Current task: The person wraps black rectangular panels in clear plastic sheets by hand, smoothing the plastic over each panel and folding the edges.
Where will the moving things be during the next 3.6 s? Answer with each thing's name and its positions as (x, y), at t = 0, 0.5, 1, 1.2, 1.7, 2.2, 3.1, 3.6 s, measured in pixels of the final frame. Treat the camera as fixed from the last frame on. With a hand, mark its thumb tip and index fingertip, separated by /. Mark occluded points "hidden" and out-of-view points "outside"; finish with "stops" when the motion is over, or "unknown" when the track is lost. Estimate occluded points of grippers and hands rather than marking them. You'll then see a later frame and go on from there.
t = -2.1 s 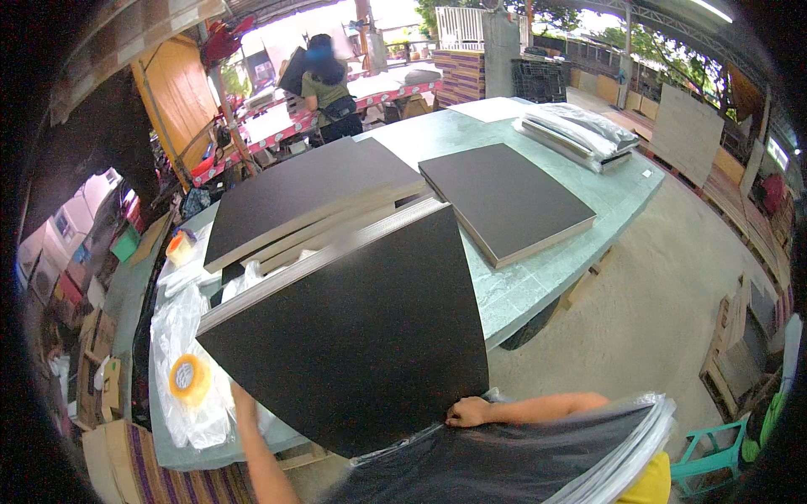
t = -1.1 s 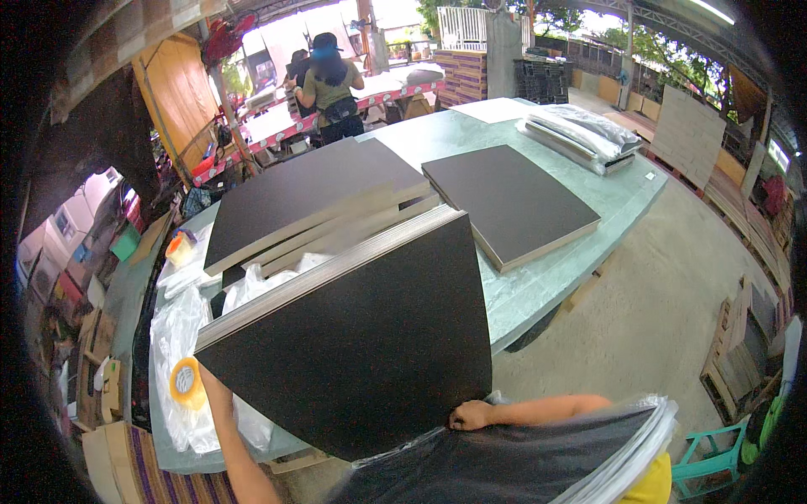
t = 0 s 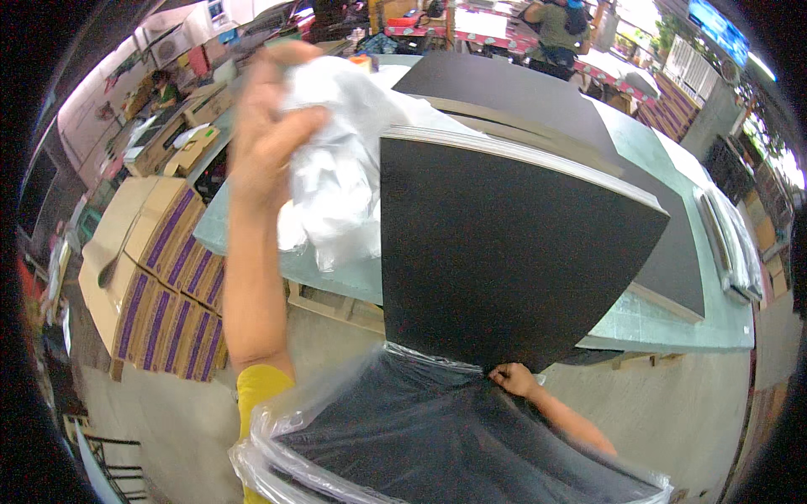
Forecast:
clear plastic bag: (334, 157) (355, 279) (475, 344) (464, 308) (494, 306) (477, 278) (452, 282) (470, 280)
left hand: (325, 108)/(322, 71) (430, 372)/(435, 361) (385, 300)/(387, 295) (336, 219)/(339, 176) (469, 268)/(462, 270) (440, 257)/(434, 217) (526, 335)/(526, 283) (516, 339)/(522, 294)
right hand: (494, 378)/(493, 376) (511, 357)/(507, 333) (590, 322)/(590, 306) (590, 332)/(587, 317) (562, 357)/(544, 323) (536, 319)/(539, 311) (502, 309)/(511, 335) (518, 312)/(513, 324)

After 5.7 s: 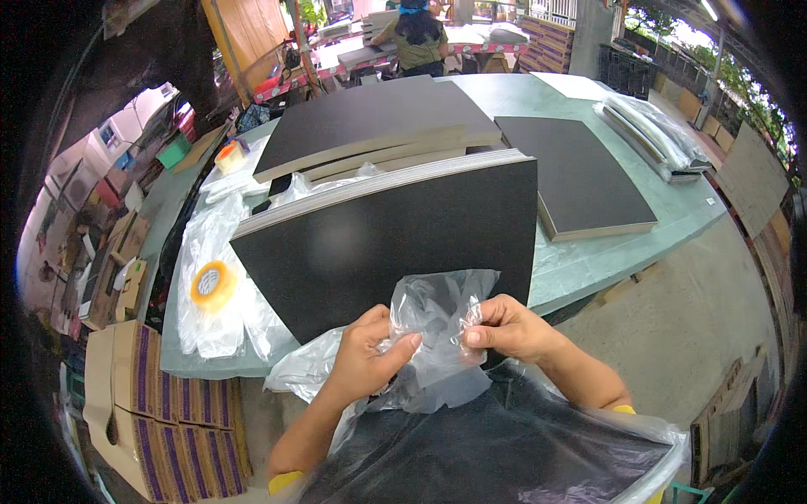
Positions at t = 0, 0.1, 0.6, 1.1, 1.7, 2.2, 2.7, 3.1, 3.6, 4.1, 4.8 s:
clear plastic bag: (435, 334) (443, 325) (434, 358) (423, 368) (445, 364) (437, 356) (433, 309) (436, 375) (449, 378) (478, 345) (498, 326)
clear plastic bag: hidden hidden (234, 426) (250, 326) (306, 357) (319, 359) (295, 378) (291, 380) (288, 364) (277, 372) (255, 330)
left hand: (421, 345)/(417, 339) (398, 358)/(398, 351) (174, 397)/(170, 394) (383, 342)/(377, 345) (428, 348)/(419, 341) (434, 332)/(430, 342) (281, 316)/(270, 308) (438, 368)/(442, 374) (403, 417)/(403, 417) (366, 415)/(358, 406) (351, 424)/(359, 413)
right hand: (473, 329)/(464, 339) (526, 284)/(514, 293) (601, 245)/(595, 248) (510, 281)/(498, 295) (439, 339)/(441, 339) (468, 285)/(464, 328) (518, 327)/(521, 332) (467, 338)/(466, 335) (513, 386)/(499, 380) (567, 304)/(562, 299) (597, 221)/(593, 204)

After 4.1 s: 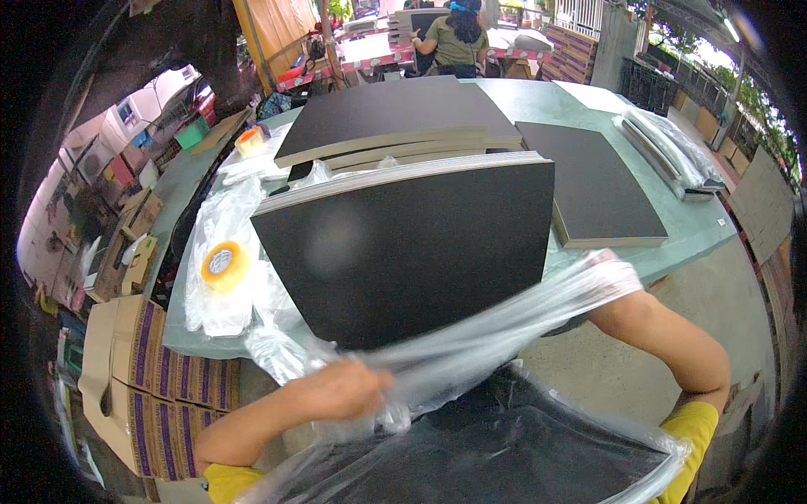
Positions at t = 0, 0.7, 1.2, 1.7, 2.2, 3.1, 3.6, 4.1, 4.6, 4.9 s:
black panel with white back: (410, 252) (410, 252) (410, 252) (410, 252) (409, 289) (446, 304) (428, 338) (479, 437) (455, 444) (490, 456)
clear plastic bag: (485, 340) (508, 321) (434, 280) (453, 324) (400, 231) (473, 240) (432, 337) (483, 436) (455, 444) (492, 456)
clear plastic bag: (284, 353) (267, 309) (309, 381) (254, 324) (301, 365) (285, 369) (336, 413) (331, 410) (323, 403) (318, 400)
left hand: (369, 402)/(361, 392) (354, 409)/(362, 399) (299, 342)/(296, 334) (297, 363)/(300, 362) (246, 246)/(249, 208) (206, 275)/(211, 261) (364, 385)/(356, 380) (377, 397)/(367, 388) (352, 485)/(364, 475) (413, 411)/(411, 406)
right hand: (574, 307)/(570, 301) (609, 227)/(607, 210) (557, 286)/(541, 273) (638, 185)/(640, 157) (574, 199)/(546, 157) (612, 222)/(595, 185) (525, 365)/(522, 365) (546, 353)/(546, 358) (574, 493)/(511, 503) (477, 399)/(466, 390)

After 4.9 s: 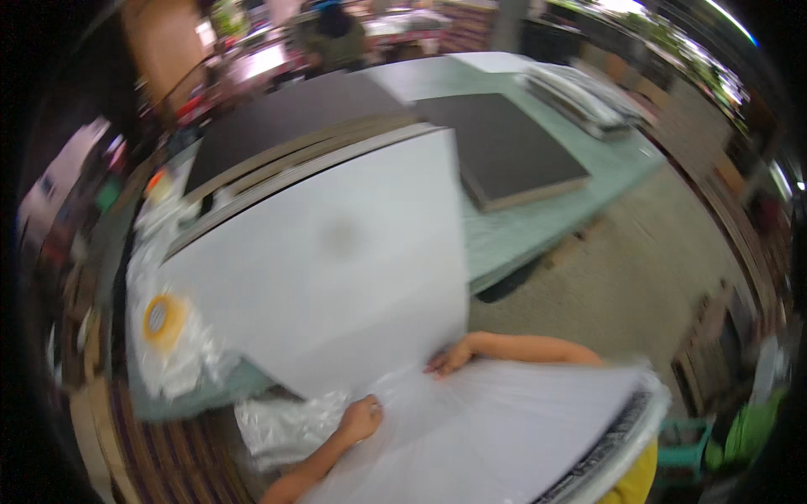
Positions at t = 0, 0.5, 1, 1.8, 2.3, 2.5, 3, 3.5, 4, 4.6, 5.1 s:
black panel with white back: (473, 435) (474, 430) (453, 446) (430, 441) (473, 444) (475, 450) (415, 463) stops
clear plastic bag: (473, 435) (477, 429) (449, 441) (423, 438) (474, 443) (476, 449) (415, 463) stops
clear plastic bag: (288, 428) (313, 412) (315, 415) (319, 410) (313, 407) (310, 409) (325, 370) (349, 350) (354, 350) (325, 354) (285, 359)
left hand: (380, 414)/(377, 409) (365, 398)/(364, 396) (374, 404)/(373, 397) (366, 398)/(363, 396) (351, 401)/(350, 398) (350, 401)/(348, 399) (276, 320)/(279, 312) (309, 330)/(309, 327) (311, 371)/(314, 366) (359, 382)/(351, 379) (319, 372)/(303, 349)
right hand: (437, 385)/(426, 379) (428, 360)/(435, 362) (436, 359)/(439, 360) (429, 367)/(423, 362) (380, 417)/(381, 410) (389, 435)/(385, 423) (365, 375)/(357, 356) (417, 365)/(406, 350) (409, 329)/(377, 321) (367, 350)/(376, 356) (403, 327)/(416, 334)

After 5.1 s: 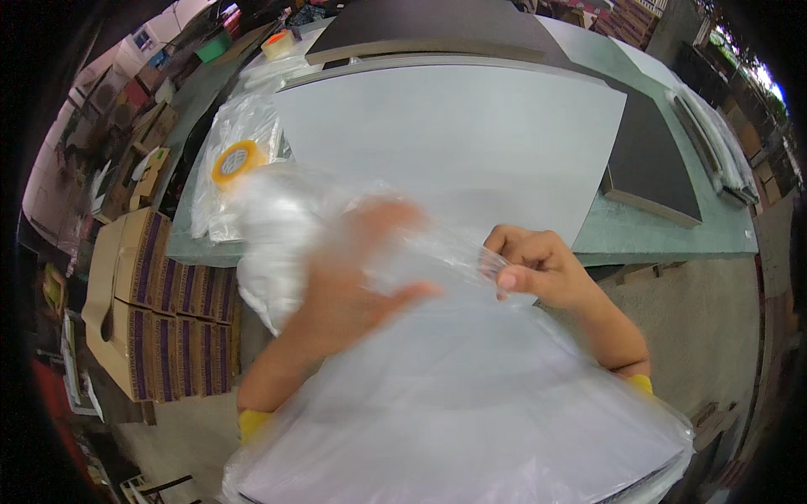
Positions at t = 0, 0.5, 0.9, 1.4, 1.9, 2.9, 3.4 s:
white-faced panel: (454, 164) (454, 164) (454, 164) (454, 164) (454, 164) (432, 207) (450, 211)
clear plastic bag: (366, 246) (494, 280) (497, 291) (453, 333) (496, 265) (398, 155) (461, 125)
left hand: (395, 275)/(389, 243) (456, 285)/(470, 258) (426, 274)/(439, 271) (377, 416)/(391, 412) (377, 302)/(395, 281) (223, 157)/(216, 135) (244, 151)/(263, 101)
right hand: (519, 264)/(520, 279) (515, 251)/(518, 228) (528, 321)/(510, 316) (570, 328)/(555, 307) (638, 249)/(638, 241) (634, 166)/(612, 112) (679, 163)/(668, 127)

